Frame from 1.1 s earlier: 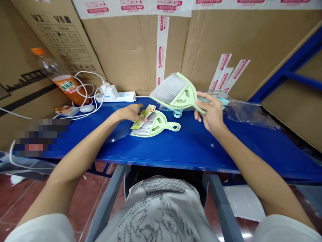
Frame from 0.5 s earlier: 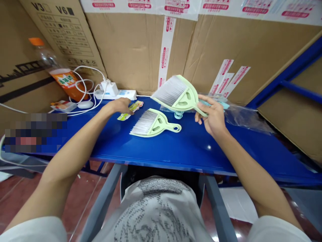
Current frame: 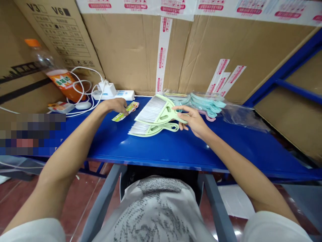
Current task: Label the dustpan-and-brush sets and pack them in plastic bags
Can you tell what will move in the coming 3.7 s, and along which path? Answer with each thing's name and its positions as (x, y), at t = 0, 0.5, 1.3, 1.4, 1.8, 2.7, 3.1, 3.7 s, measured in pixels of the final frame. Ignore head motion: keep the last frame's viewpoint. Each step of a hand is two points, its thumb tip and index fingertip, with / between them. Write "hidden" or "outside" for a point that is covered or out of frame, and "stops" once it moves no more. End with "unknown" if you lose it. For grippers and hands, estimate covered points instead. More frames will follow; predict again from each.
green dustpan-and-brush set: (159, 112) (151, 121) (149, 124) stops
yellow-green label card: (126, 112) (132, 102) (161, 114) (164, 112) (165, 111) (246, 143) stops
left hand: (126, 115)/(126, 113) (132, 107)/(133, 98) (158, 122)/(165, 109) (158, 116)/(164, 106) (158, 115)/(162, 106) (157, 110)/(156, 109) (156, 110)/(156, 110) (156, 111)/(156, 112)
right hand: (176, 115)/(173, 109) (168, 118)/(164, 118) (172, 114)/(171, 106) (175, 112)/(177, 107) (177, 110)/(176, 107) (265, 149)/(263, 146) (254, 144)/(235, 133) (258, 147)/(241, 137)

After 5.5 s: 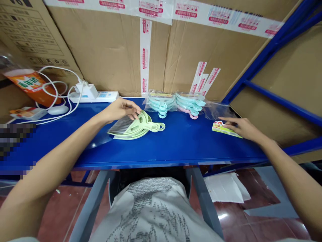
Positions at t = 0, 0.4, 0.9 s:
yellow-green label card: (227, 129) (235, 133) (235, 133)
left hand: (139, 113)/(140, 113) (137, 111)/(138, 111) (125, 108)/(129, 109)
right hand: (224, 124)/(218, 118) (195, 130)/(189, 120) (151, 136)/(149, 132)

